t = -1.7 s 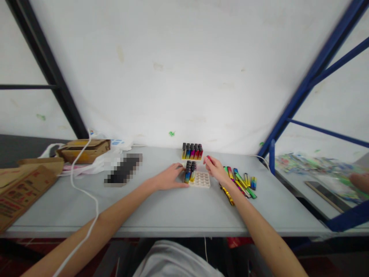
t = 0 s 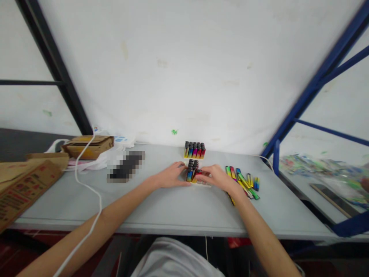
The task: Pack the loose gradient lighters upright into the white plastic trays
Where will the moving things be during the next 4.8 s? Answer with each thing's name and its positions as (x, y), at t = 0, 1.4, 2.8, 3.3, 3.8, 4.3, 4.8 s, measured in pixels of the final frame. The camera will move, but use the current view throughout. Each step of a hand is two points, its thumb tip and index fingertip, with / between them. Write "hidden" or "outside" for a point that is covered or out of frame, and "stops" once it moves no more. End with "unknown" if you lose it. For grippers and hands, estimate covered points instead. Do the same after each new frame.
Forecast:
green and gold lighter: (228, 171) hidden (201, 163) stops
green and gold lighter: hidden (239, 175) (239, 175) (237, 170) (235, 165) (214, 158) (212, 160)

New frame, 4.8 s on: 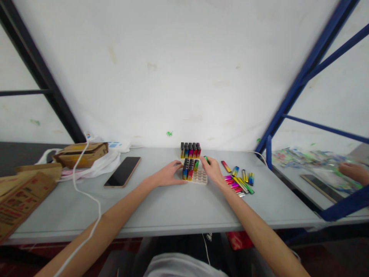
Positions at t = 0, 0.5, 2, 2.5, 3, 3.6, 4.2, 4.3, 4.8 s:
green and gold lighter: (207, 160) (201, 167) (195, 167) (195, 167) (195, 167) (195, 167) hidden hidden hidden
red and gold lighter: (226, 166) (226, 166) (214, 158) (211, 162) (205, 160) (197, 170) stops
right hand: (201, 157)/(204, 166) (199, 159)/(205, 167) (209, 156)/(212, 162) (204, 159)/(210, 167) (203, 158)/(201, 163) (197, 169)/(201, 176) (193, 173)/(199, 176) (198, 171)/(202, 174) (237, 194)/(233, 188)

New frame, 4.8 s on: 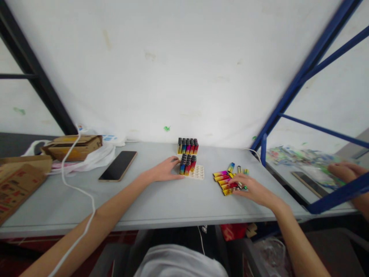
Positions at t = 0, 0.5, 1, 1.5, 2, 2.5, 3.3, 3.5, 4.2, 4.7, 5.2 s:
silver and gold lighter: (239, 184) (229, 173) (220, 155) (197, 154) (205, 158) (201, 162) (194, 170) stops
red and gold lighter: hidden hidden (217, 169) (217, 169) (217, 169) (217, 169) (217, 169) (217, 169) (216, 165) (213, 157) (211, 157)
right hand: (232, 189)/(228, 184) (225, 180)/(221, 179) (222, 151)/(223, 156) (201, 151)/(197, 156) (205, 150)/(205, 161) unknown

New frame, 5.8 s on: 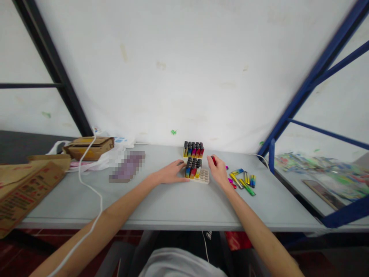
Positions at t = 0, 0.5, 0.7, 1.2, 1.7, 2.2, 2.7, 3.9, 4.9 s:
red and gold lighter: (214, 161) (206, 173) (198, 172) (196, 175) stops
magenta and gold lighter: (226, 168) (226, 168) (226, 168) (226, 168) (219, 161) (213, 157) (212, 165) (207, 162) (202, 166)
right hand: (208, 157)/(210, 165) (202, 168)/(208, 176) (200, 172)/(204, 178) (218, 159)/(215, 162) (219, 162)/(220, 162) (216, 153)/(214, 156) (212, 158)/(213, 168) (205, 159)/(204, 159) (237, 164)/(236, 165)

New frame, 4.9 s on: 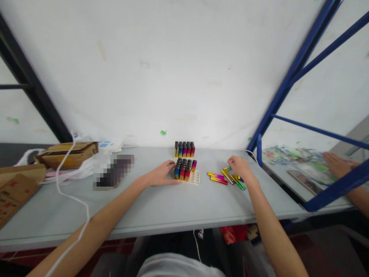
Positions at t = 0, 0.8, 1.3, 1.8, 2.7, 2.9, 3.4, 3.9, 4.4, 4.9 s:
blue and gold lighter: (228, 168) (210, 154) (206, 159) (202, 162) (196, 168) stops
silver and gold lighter: (236, 173) (236, 173) (236, 173) (236, 173) (236, 173) (236, 173) (236, 173) (223, 161) (206, 158) (203, 161)
right hand: (228, 161)/(227, 162) (207, 151)/(207, 153) (201, 157)/(206, 166) unknown

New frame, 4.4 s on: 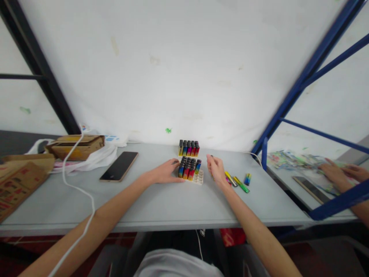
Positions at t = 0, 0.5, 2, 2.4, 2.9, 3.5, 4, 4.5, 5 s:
silver and gold lighter: (211, 158) (207, 161) (197, 169) (197, 169) (197, 169) (197, 169) (197, 169) (197, 169) hidden
silver and gold lighter: (231, 179) (231, 179) (230, 179) (224, 158) (209, 156) (211, 157) (208, 161) (206, 159) (198, 172)
right hand: (207, 154)/(210, 164) (203, 158)/(206, 167) (227, 176)/(226, 175) (221, 155)/(218, 156) (207, 154)/(207, 154) (207, 153)/(206, 161) (205, 160)/(209, 168) (205, 156)/(204, 163) (198, 170)/(198, 167)

